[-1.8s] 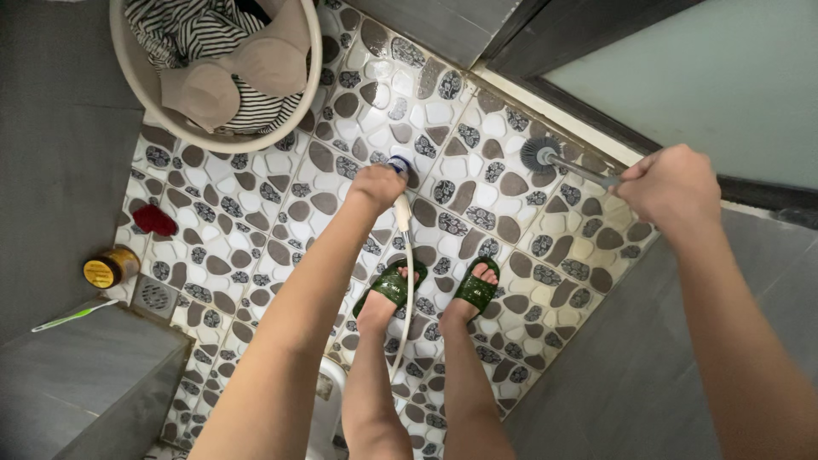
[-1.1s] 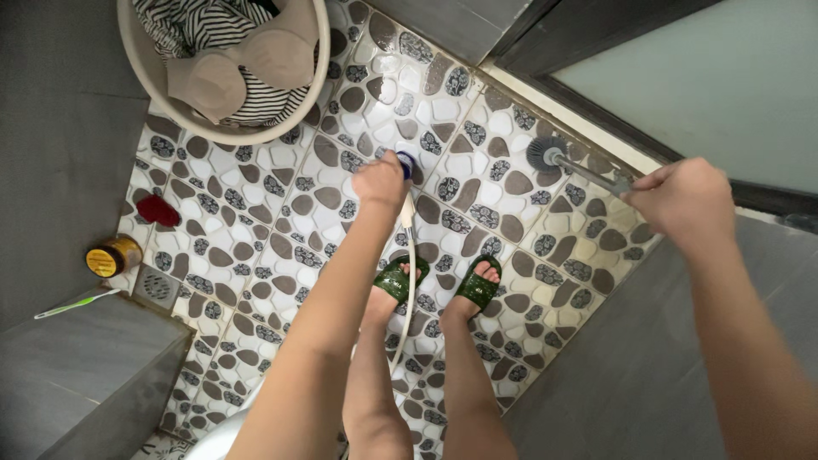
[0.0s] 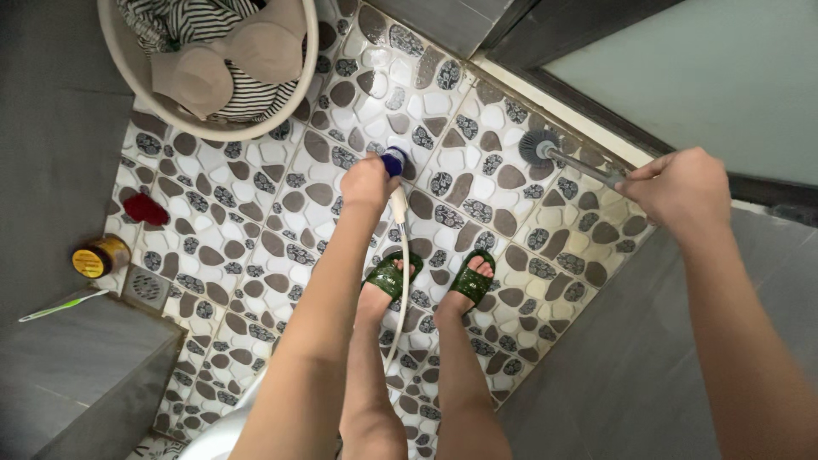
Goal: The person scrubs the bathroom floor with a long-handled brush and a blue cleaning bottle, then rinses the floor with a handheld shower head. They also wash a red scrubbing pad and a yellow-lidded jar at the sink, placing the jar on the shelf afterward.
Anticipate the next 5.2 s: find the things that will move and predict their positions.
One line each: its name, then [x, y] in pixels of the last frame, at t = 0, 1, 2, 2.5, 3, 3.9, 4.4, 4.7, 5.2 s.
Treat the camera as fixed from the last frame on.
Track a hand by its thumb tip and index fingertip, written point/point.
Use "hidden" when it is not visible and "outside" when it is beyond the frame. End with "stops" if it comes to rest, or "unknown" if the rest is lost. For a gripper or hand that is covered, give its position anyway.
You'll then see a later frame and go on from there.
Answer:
blue cleaner bottle with red cap: [394, 162] [396, 163] [397, 163] [386, 170] [389, 167] [292, 235] [180, 332] [147, 377] [182, 380]
gray long-handled brush: [589, 170] [588, 170] [586, 165] [587, 166] [567, 172] [545, 187] [235, 220] [104, 300] [98, 319]
left hand: [398, 181]/[377, 169] [393, 181]/[385, 166] [387, 183]/[391, 171] [394, 195]/[366, 170] [398, 187]/[370, 163] [285, 254]/[274, 261] [166, 359]/[166, 363] [134, 402]/[136, 407] [176, 395]/[179, 402]
right hand: [619, 190]/[636, 191] [623, 191]/[639, 194] [618, 179]/[631, 184] [632, 176]/[648, 178] [609, 180]/[619, 181] [577, 207]/[580, 183] [261, 224]/[260, 204] [101, 289]/[104, 276] [72, 308]/[78, 294]

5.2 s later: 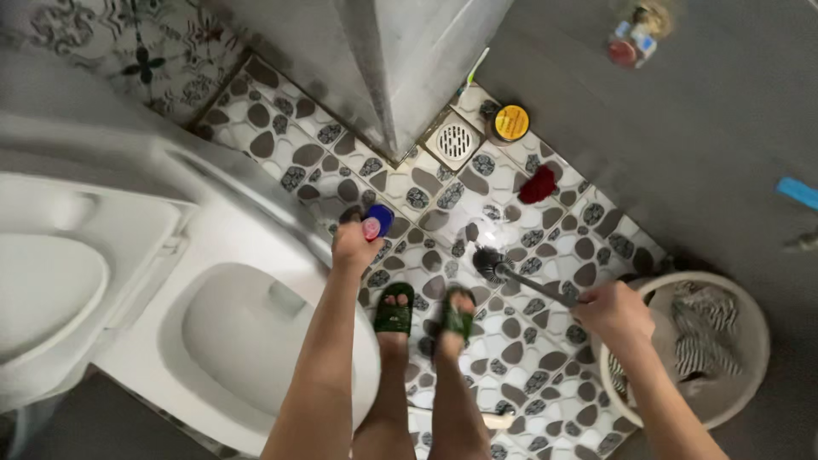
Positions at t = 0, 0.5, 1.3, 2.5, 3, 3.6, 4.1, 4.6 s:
blue cleaner bottle with red cap: [378, 220] [381, 229] [339, 184] [224, 96] [238, 111] stops
gray long-handled brush: [539, 287] [518, 256] [347, 194] [226, 110] [241, 137] [348, 239] [448, 241] [470, 176]
left hand: [381, 240]/[364, 231] [386, 245]/[368, 215] [336, 202]/[324, 205] [224, 88]/[219, 107] [293, 140]/[277, 129] [387, 252]/[392, 231] [454, 241]/[441, 227] [476, 160]/[456, 151]
right hand: [578, 311]/[580, 303] [553, 258]/[558, 254] [390, 184]/[387, 178] [257, 83]/[264, 79] [261, 143]/[272, 139] [384, 255]/[393, 232] [512, 301]/[524, 278] [563, 258]/[580, 239]

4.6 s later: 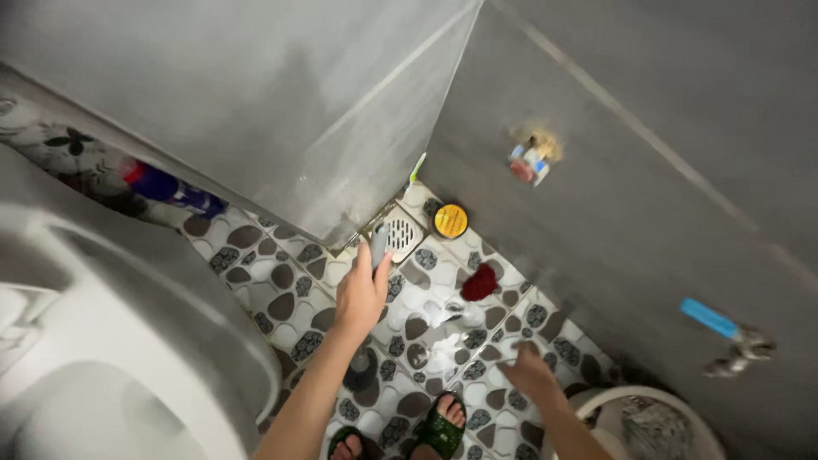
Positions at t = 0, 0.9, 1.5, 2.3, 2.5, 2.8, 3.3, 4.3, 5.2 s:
gray long-handled brush: [373, 275] [367, 257] [364, 266] [380, 338] [395, 285] [418, 223] stops
amber jar with yellow lid: [449, 221] [449, 221] [441, 225] [492, 337] [522, 401] outside outside hidden hidden
red scrubbing pad: [479, 282] [461, 247] [461, 258] [497, 403] outside outside outside hidden hidden
left hand: [389, 258]/[372, 246] [387, 229]/[380, 231] [368, 242]/[363, 243] [406, 371]/[399, 358] [422, 331]/[417, 328] [410, 280]/[365, 201] outside unknown
right hand: [497, 363]/[516, 342] [468, 233]/[473, 218] [457, 234]/[433, 211] [494, 380]/[517, 310] [523, 449]/[550, 366] outside/[616, 453] outside unknown

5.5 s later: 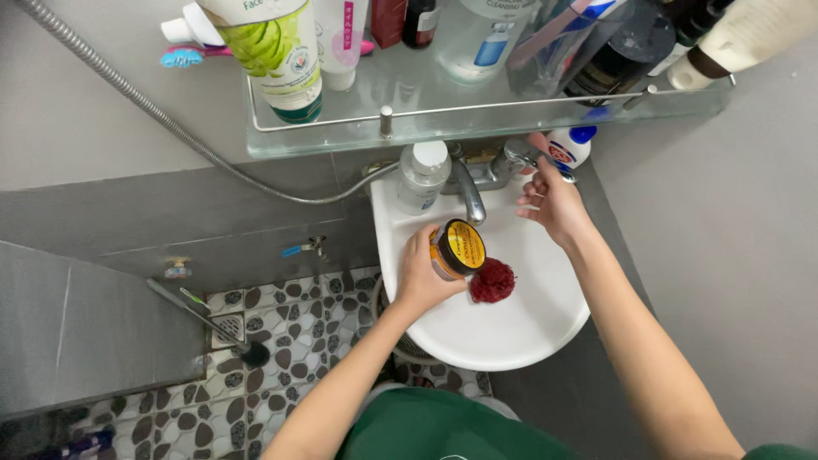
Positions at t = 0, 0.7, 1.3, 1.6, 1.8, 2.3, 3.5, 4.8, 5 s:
amber jar with yellow lid: [456, 249] [461, 252] [461, 256] [470, 263] [471, 268] [467, 251] [480, 256] [482, 278] [476, 285]
red scrubbing pad: [492, 281] [492, 281] [492, 281] [487, 291] [489, 295] [508, 249] [482, 232] [470, 246] [468, 249]
left hand: [466, 281]/[437, 225] [466, 283]/[445, 229] [468, 282]/[446, 234] [475, 292]/[454, 242] [472, 297]/[457, 246] [480, 275]/[453, 231] [488, 287]/[469, 230] [495, 290]/[466, 249] [485, 268]/[468, 249]
right hand: [544, 158]/[533, 180] [516, 163]/[518, 172] [472, 233]/[466, 229] [492, 262]/[483, 260] [493, 277]/[485, 270] [520, 221]/[508, 239] [482, 218]/[474, 224] [467, 235]/[462, 237] [461, 240]/[458, 233]

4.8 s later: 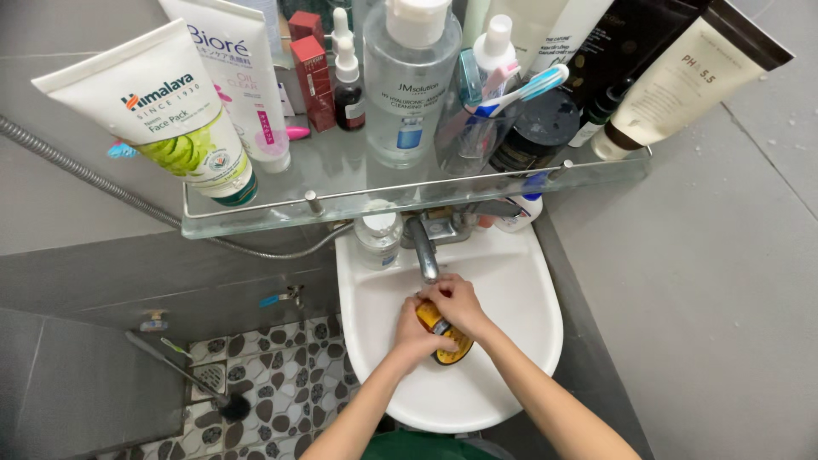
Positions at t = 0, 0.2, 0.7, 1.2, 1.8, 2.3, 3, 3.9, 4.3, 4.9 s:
amber jar with yellow lid: [442, 331] [438, 338] [438, 325] [438, 328] [422, 301] [436, 302] [429, 304] [436, 300] [428, 302] [421, 292]
red scrubbing pad: [426, 301] [422, 305] [421, 295] [449, 297] [442, 296] [465, 282] [450, 283] [441, 334] [443, 354] [430, 341]
left hand: [454, 344]/[427, 302] [445, 320]/[431, 300] [447, 334]/[421, 295] [446, 330]/[428, 304] [407, 278]/[439, 287] [416, 278]/[440, 296] [421, 277]/[437, 299] [441, 286]/[411, 278] [442, 305]/[403, 274] [442, 317]/[396, 270]
right hand: [425, 289]/[422, 290] [418, 295]/[416, 287] [420, 286]/[422, 288] [448, 283]/[433, 291] [442, 294]/[447, 284] [467, 274]/[448, 267] [455, 270]/[441, 267] [444, 302]/[419, 297] [443, 324]/[423, 327] [429, 284]/[408, 290]

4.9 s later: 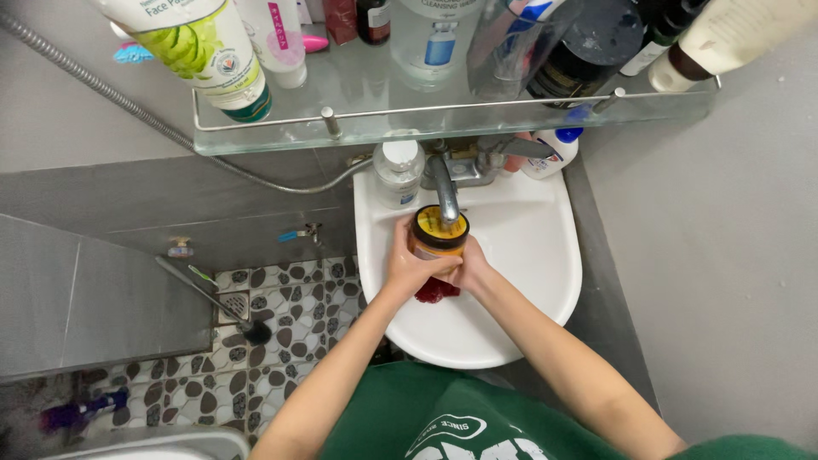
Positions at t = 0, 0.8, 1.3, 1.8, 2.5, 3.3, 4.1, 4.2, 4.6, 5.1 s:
amber jar with yellow lid: [438, 235] [428, 243] [463, 241] [450, 246] [463, 250] [545, 211] [543, 193] [542, 192] [548, 185] [547, 186]
white soap bottle with blue pump: [551, 152] [551, 152] [551, 152] [551, 152] [551, 152] [551, 152] [576, 135] [594, 136] [620, 141] [618, 158]
left hand: [459, 261]/[414, 210] [442, 276]/[402, 222] [459, 232]/[454, 224] [453, 233]/[426, 225] [461, 236]/[447, 237] [547, 254]/[523, 186] [554, 225]/[521, 164] stops
right hand: [447, 228]/[425, 232] [416, 211]/[411, 223] [483, 215]/[463, 217] [494, 152]/[474, 166] [530, 159]/[509, 177] [527, 234]/[564, 192] [557, 136]/[575, 128] [577, 133]/[599, 124] [598, 131]/[632, 120] [600, 149]/[636, 137]

